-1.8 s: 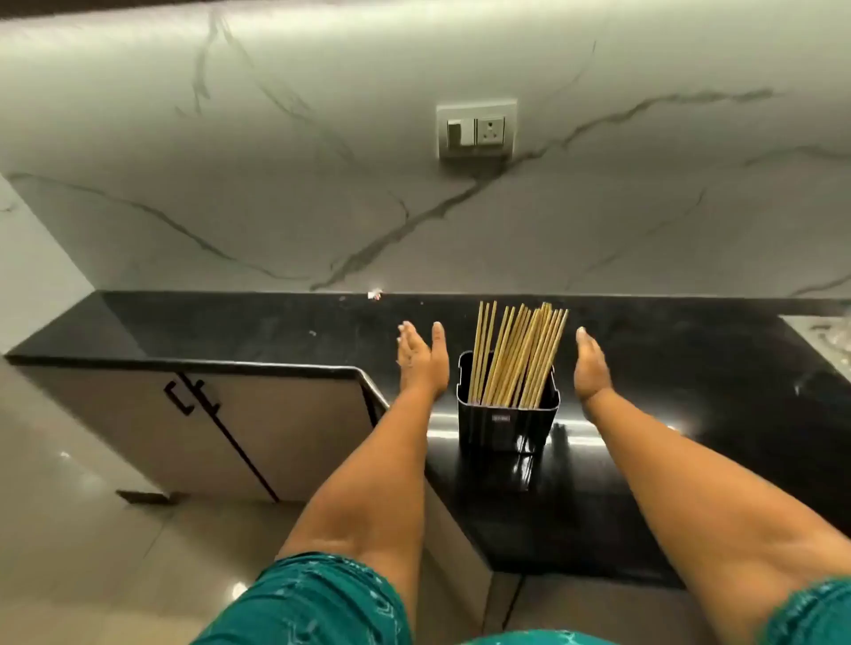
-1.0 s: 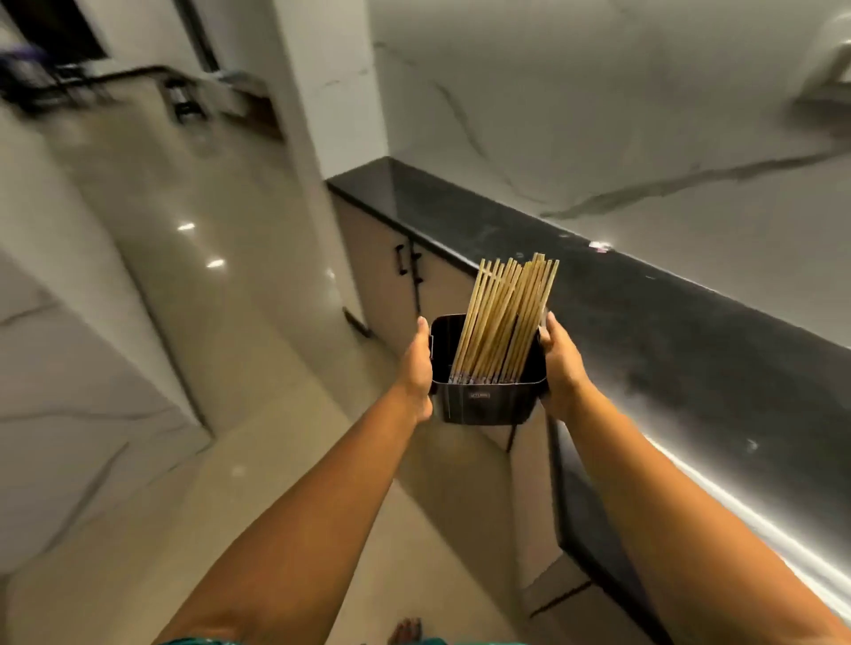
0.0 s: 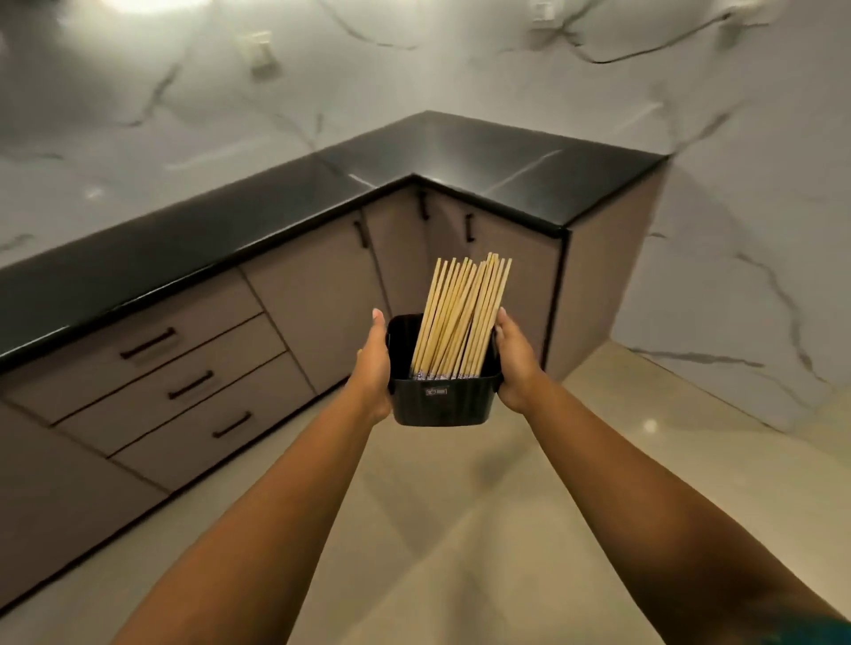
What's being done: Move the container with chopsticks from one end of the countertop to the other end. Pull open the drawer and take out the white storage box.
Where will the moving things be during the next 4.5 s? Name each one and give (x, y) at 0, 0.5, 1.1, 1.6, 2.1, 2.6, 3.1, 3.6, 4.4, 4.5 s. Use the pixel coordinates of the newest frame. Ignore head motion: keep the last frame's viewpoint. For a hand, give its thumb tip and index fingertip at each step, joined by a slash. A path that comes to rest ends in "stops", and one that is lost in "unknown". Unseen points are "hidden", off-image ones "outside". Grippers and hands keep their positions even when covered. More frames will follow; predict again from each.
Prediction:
black chopstick container: (444, 383) (252, 308) (102, 292) (56, 258) (73, 262) stops
left hand: (383, 316)/(427, 335) (161, 262)/(213, 276) outside/(48, 262) outside/(13, 235) (5, 230)/(40, 243) (4, 253)/(17, 260) (88, 325)/(85, 329) (125, 369)/(132, 345) (125, 401)/(134, 388) (130, 416)/(138, 399)
right hand: (492, 310)/(457, 322) (258, 234)/(231, 249) (106, 224)/(79, 246) (68, 204)/(48, 219) (83, 217)/(66, 229) (95, 217)/(111, 228) (92, 320)/(94, 316) (167, 356)/(154, 337) (175, 383)/(172, 372) (182, 395)/(174, 381)

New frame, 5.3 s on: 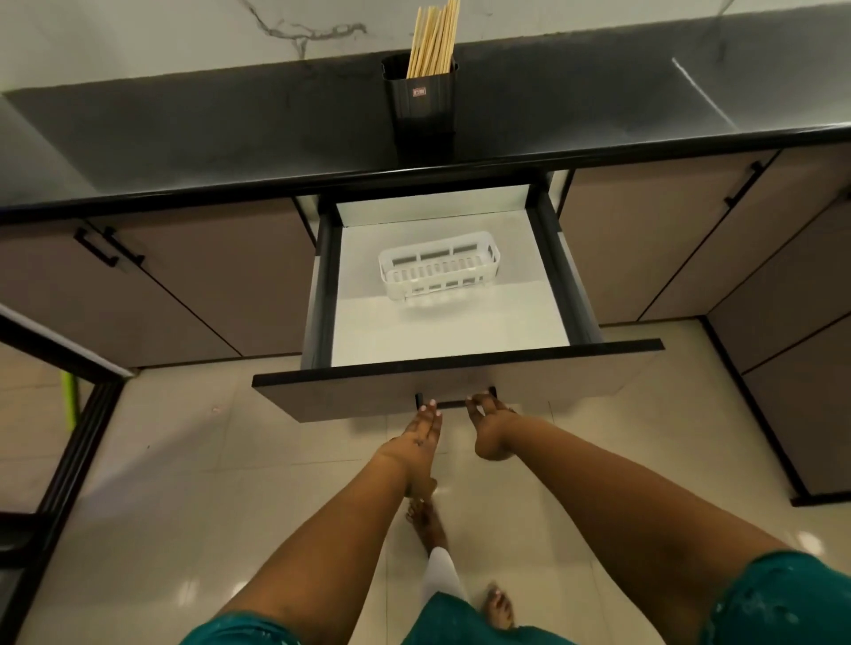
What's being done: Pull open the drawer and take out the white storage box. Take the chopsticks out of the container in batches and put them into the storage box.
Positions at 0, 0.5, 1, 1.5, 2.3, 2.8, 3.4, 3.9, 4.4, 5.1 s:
drawer with white interior: (445, 313) (446, 289) stops
bunch of wooden chopsticks: hidden hidden hidden hidden hidden hidden (446, 53) (457, 10) outside (410, 144)
left hand: (431, 482)/(436, 409) (448, 379)/(459, 357) (396, 241)/(388, 233) (395, 283)/(389, 276) (391, 266)/(362, 252) (419, 46)/(416, 48) (412, 55)/(401, 38) (412, 58)/(405, 44) outside (402, 127)/(405, 123)
right hand: (483, 443)/(470, 399) (452, 418)/(446, 406) (469, 188)/(464, 211) (484, 234)/(500, 241) (491, 247)/(500, 240) (427, 52)/(433, 48) (441, 37)/(446, 41) outside outside (494, 147)/(475, 175)

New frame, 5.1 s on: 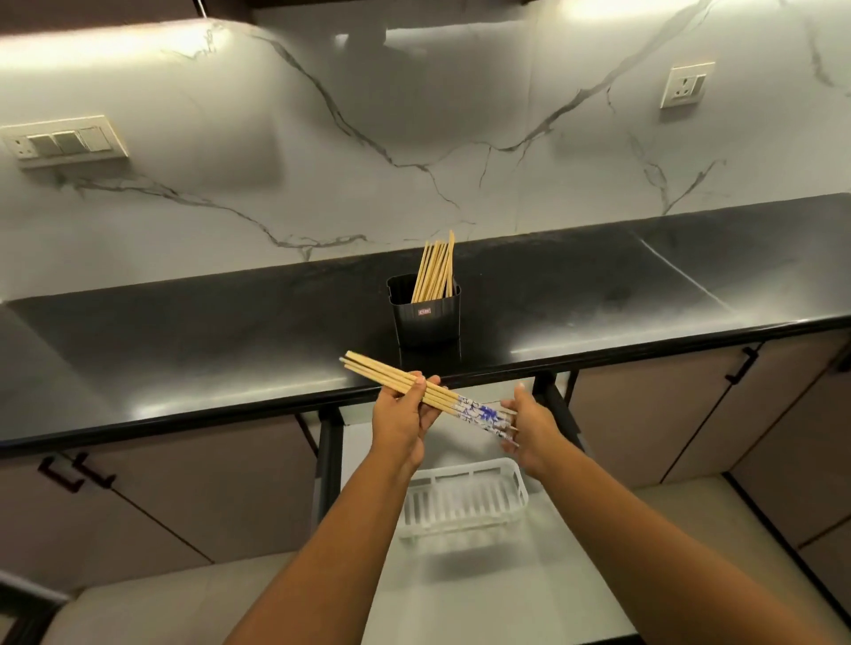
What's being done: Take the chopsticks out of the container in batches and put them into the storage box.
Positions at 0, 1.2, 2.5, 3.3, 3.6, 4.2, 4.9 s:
bunch of wooden chopsticks: (429, 395) (466, 492) (455, 518) stops
left hand: (421, 382)/(424, 375) (368, 496)/(370, 496) (390, 493)/(377, 493) (423, 281)/(423, 267) (425, 284)/(422, 268) (430, 277)/(424, 264) (453, 249)/(458, 261)
right hand: (514, 387)/(494, 407) (486, 490)/(480, 480) (459, 487)/(449, 486) (444, 271)/(446, 271) (440, 267)/(457, 268) (454, 243)/(455, 246) (441, 209)/(433, 215)

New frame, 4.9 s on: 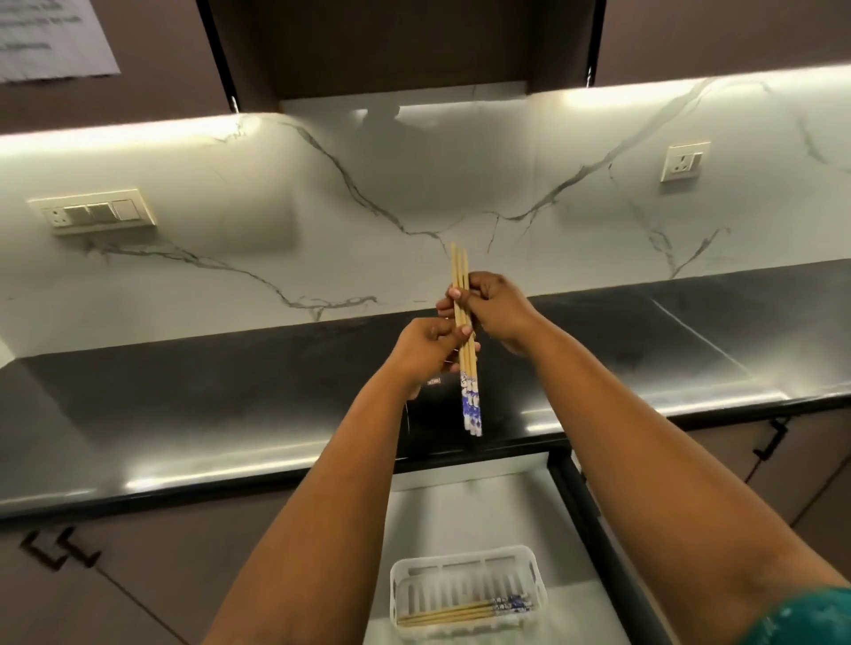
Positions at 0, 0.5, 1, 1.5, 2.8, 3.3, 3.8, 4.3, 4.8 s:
bunch of wooden chopsticks: (465, 340) (419, 428) (411, 469) (438, 539) (462, 605) (462, 604) hidden hidden hidden
left hand: (467, 333)/(472, 344) (417, 415)/(423, 414) (436, 478)/(436, 471) (417, 527)/(418, 527) (398, 609)/(401, 606) (398, 593)/(381, 587) (421, 441)/(386, 418) (427, 340)/(432, 325) (436, 358)/(431, 343)
right hand: (454, 293)/(446, 298) (512, 424)/(487, 433) (481, 494)/(489, 457) (469, 563)/(469, 542) (480, 593)/(472, 589) (476, 586)/(466, 575) (453, 437)/(452, 422) (463, 337)/(467, 328) (460, 329)/(465, 330)

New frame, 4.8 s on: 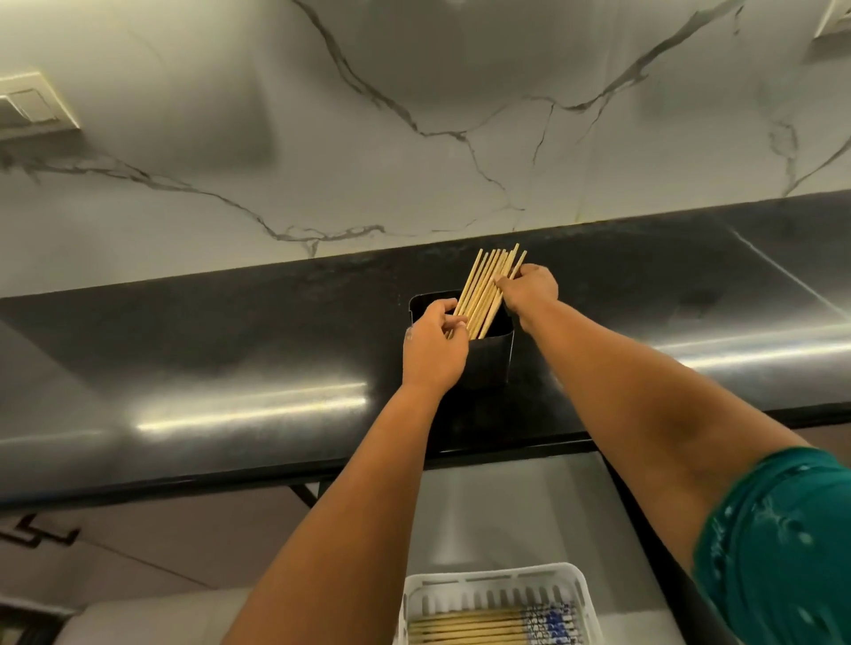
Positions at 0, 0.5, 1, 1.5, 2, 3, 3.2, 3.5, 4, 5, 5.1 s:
bunch of wooden chopsticks: (497, 298) (494, 217) (472, 358) (416, 472) (406, 511) (495, 601) (497, 603) (494, 604) (487, 601) hidden hidden
left hand: (460, 322)/(454, 298) (447, 266)/(438, 250) (501, 350)/(521, 350) (429, 464)/(445, 453) (457, 511)/(485, 503) (434, 583)/(441, 588) (398, 593)/(403, 592) (414, 611)/(408, 594) (410, 626)/(412, 605) (469, 369)/(463, 401) (468, 333)/(476, 347)
right hand: (495, 274)/(501, 275) (493, 173)/(492, 174) (445, 239)/(433, 240) (604, 484)/(536, 464) (520, 503)/(516, 479) (507, 628)/(491, 580) (512, 623)/(496, 588) (508, 621)/(492, 592) (513, 605)/(508, 604) (474, 374)/(480, 382) (481, 344)/(481, 345)

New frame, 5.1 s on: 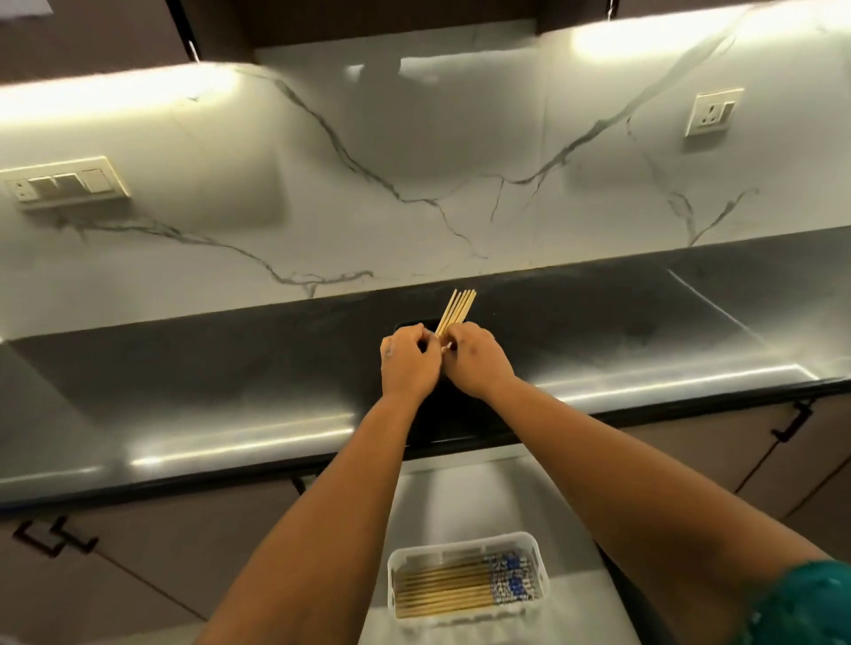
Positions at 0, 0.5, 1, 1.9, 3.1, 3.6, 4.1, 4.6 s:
bunch of wooden chopsticks: hidden (456, 320) (460, 311) (454, 414) (427, 531) (467, 585) stops
left hand: (435, 339)/(441, 348) (443, 323)/(437, 310) (438, 321)/(432, 308) (453, 393)/(468, 389) (425, 523)/(434, 524) (403, 567)/(389, 577) (395, 596)/(390, 594) (400, 596)/(384, 586)
right hand: (445, 348)/(445, 349) (456, 306)/(468, 312) (461, 290)/(467, 294) (419, 339)/(412, 327) (469, 543)/(470, 529) (500, 581)/(487, 559) (494, 585)/(486, 579) (496, 580)/(475, 567)

